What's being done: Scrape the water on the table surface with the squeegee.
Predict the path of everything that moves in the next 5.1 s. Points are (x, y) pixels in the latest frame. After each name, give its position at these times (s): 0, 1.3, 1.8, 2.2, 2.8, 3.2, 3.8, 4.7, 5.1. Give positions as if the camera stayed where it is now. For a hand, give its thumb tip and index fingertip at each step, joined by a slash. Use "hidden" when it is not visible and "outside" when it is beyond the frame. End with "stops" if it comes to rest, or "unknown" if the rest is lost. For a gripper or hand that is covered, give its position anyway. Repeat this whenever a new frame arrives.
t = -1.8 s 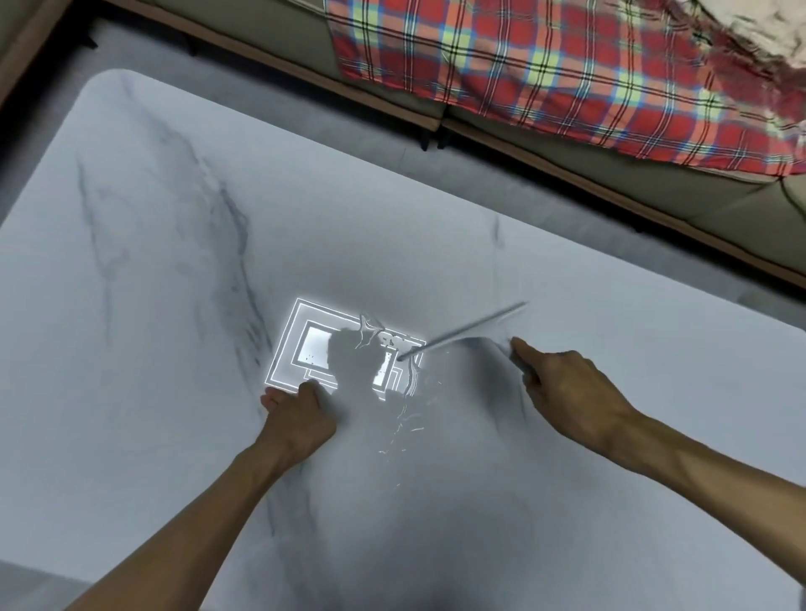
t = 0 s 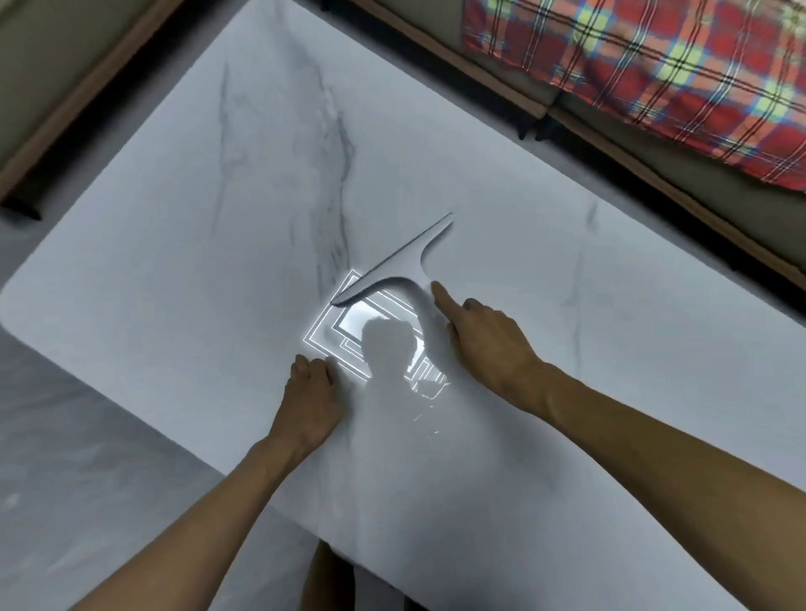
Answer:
white squeegee: (408, 266) (344, 503) (477, 525) (382, 561) (445, 610) (301, 545) (543, 568) (591, 609) outside
left hand: (322, 399)/(330, 385) (286, 516)/(293, 494) (316, 520)/(326, 505) (317, 544)/(328, 530) (328, 548)/(338, 530) (258, 525)/(259, 508) (362, 552)/(370, 532) (365, 552)/(369, 535) (351, 541)/(346, 525)
right hand: (461, 318)/(439, 273) (427, 521)/(392, 489) (552, 593)/(531, 542) (442, 587)/(419, 551) outside/(494, 602) (361, 543)/(332, 521) outside/(594, 581) outside outside

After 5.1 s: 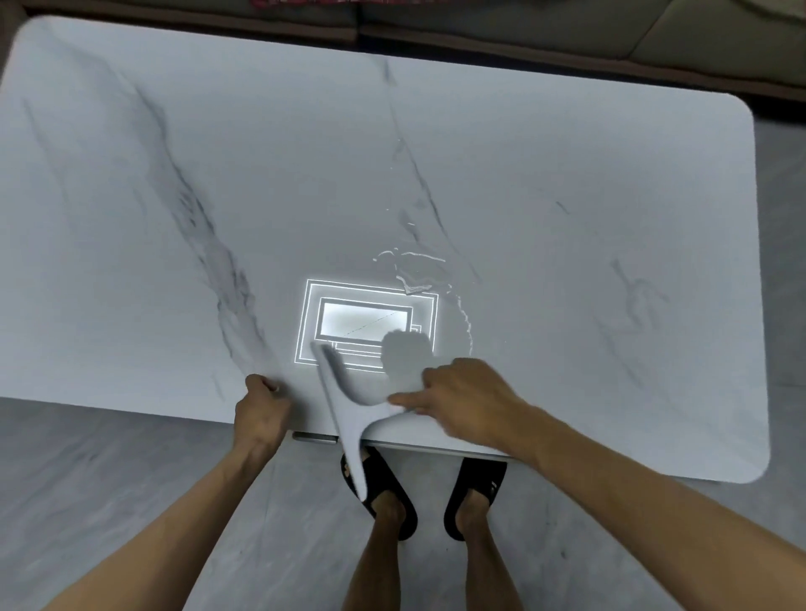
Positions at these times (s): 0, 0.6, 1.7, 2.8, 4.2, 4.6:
white squeegee: (356, 417) (455, 332) (406, 44) (499, 145) (366, 168) (474, 240)
left hand: (277, 400)/(270, 391) (288, 384)/(287, 374) (350, 266)/(340, 261) (362, 257)/(338, 259) (340, 319)/(339, 304) (351, 342)/(354, 327)
right hand: (413, 399)/(382, 396) (525, 332)/(501, 318) (444, 66)/(430, 58) (555, 174)/(531, 150) (422, 190)/(396, 170) (552, 248)/(518, 231)

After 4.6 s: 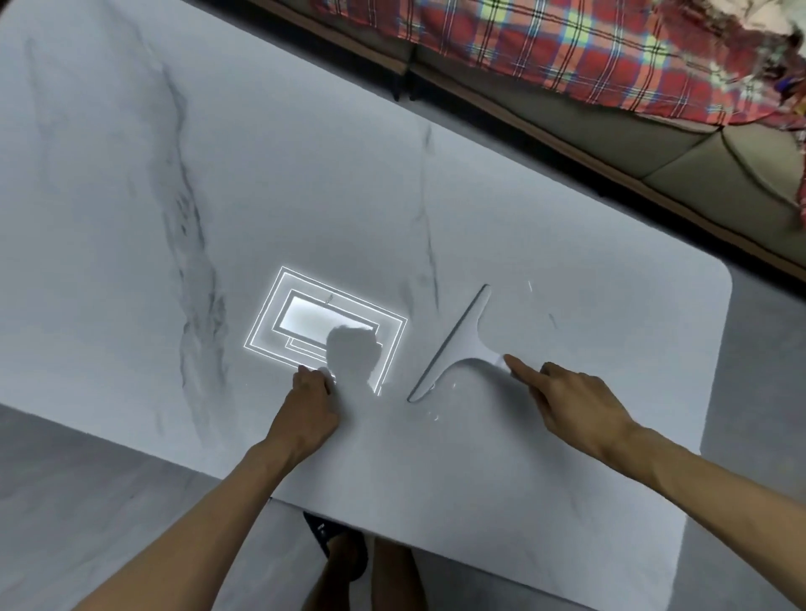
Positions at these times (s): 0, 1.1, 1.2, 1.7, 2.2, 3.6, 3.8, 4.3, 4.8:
white squeegee: (469, 346) (464, 305) (498, 314) (178, 451) (286, 276) (403, 406) (501, 413) (496, 467) (253, 515)
left hand: (318, 412)/(326, 399) (289, 416)/(288, 401) (287, 408)/(284, 395) (124, 433)/(111, 422) (235, 408)/(230, 397) (328, 504)/(325, 491) (370, 513)/(365, 502) (338, 528)/(345, 515) (228, 541)/(214, 529)
right hand: (540, 384)/(513, 354) (525, 330)/(506, 310) (550, 340)/(533, 320) (254, 415)/(215, 423) (356, 276)/(337, 269) (473, 418)/(446, 400) (568, 438)/(542, 418) (571, 502)/(547, 473) (317, 497)/(289, 486)

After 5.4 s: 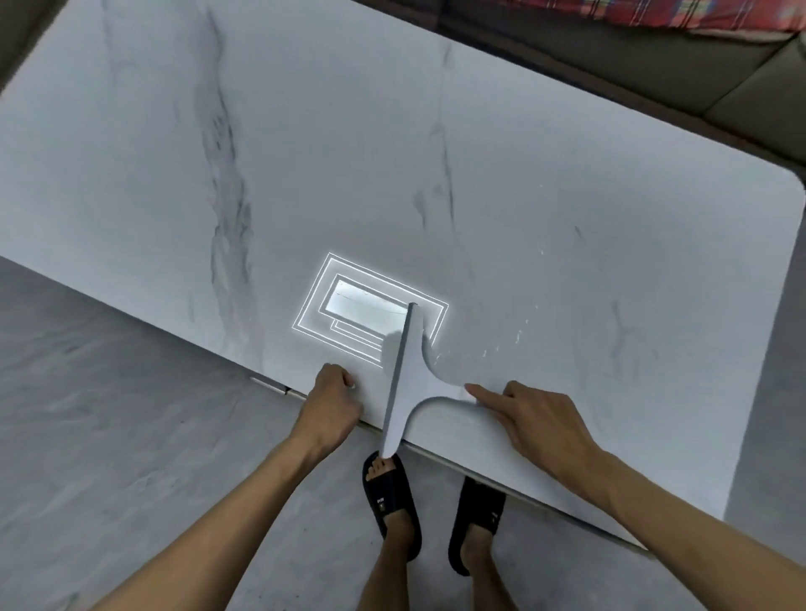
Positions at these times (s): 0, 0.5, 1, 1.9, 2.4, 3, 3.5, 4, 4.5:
white squeegee: (419, 384) (543, 412) (476, 432) (564, 214) (595, 44) (644, 189) (652, 89) (662, 121) (585, 154)
left hand: (350, 406)/(354, 387) (385, 405)/(384, 393) (384, 419)/(381, 404) (404, 326)/(396, 316) (477, 263)/(470, 260) (488, 255)/(462, 246) (484, 262)/(460, 249) (482, 264)/(464, 252) (459, 312)/(463, 293)
right hand: (513, 416)/(477, 387) (630, 459)/(601, 425) (569, 441)/(524, 423) (624, 255)/(607, 241) (614, 73)/(608, 77) (713, 219)/(684, 190) (680, 126)/(668, 116) (694, 133)/(678, 129) (620, 199)/(609, 169)

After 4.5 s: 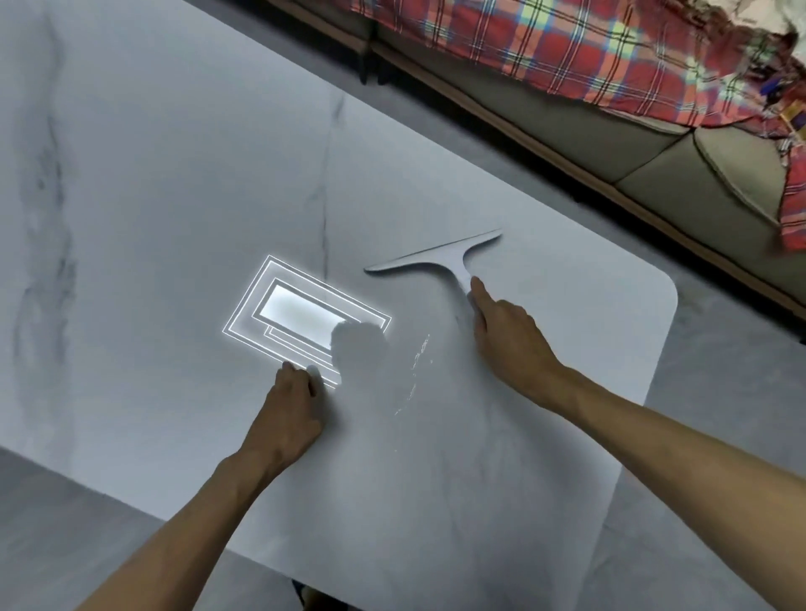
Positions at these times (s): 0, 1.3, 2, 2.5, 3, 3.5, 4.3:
white squeegee: (451, 258) (291, 591) (423, 534) (430, 589) (439, 602) (509, 551) hidden
left hand: (306, 420)/(310, 399) (225, 507)/(224, 504) (334, 550)/(330, 541) (319, 535)/(321, 525) (322, 568)/(324, 558) (341, 526)/(329, 528) (436, 405)/(411, 393)
right hand: (481, 314)/(476, 277) outside/(333, 571) (496, 577)/(477, 536) outside/(475, 603) outside/(491, 591) (595, 591)/(566, 547) unknown

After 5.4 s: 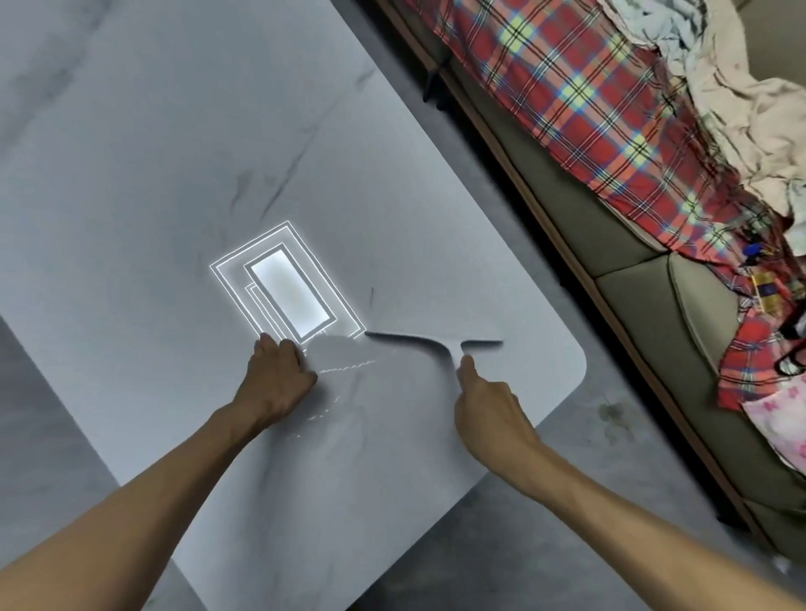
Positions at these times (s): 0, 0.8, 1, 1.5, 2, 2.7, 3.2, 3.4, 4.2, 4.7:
white squeegee: (452, 345) (420, 390) (482, 372) (472, 384) (439, 305) (377, 460) (393, 469) (520, 369) (434, 394) (325, 515)
left hand: (305, 370)/(295, 371) (272, 418)/(264, 407) (268, 414)/(261, 406) (273, 426)/(266, 415) (193, 453)/(193, 449) (198, 533)/(198, 520) (234, 531)/(230, 517) (242, 524)/(238, 509) (208, 538)/(214, 528) (159, 573)/(162, 559)
right hand: (471, 396)/(465, 352) (441, 469)/(441, 406) (496, 431)/(498, 383) (447, 445)/(472, 402) (425, 361)/(452, 315) (411, 529)/(410, 456) (411, 534)/(413, 465) (521, 420)/(532, 378) (439, 443)/(434, 411) (348, 601)/(345, 518)

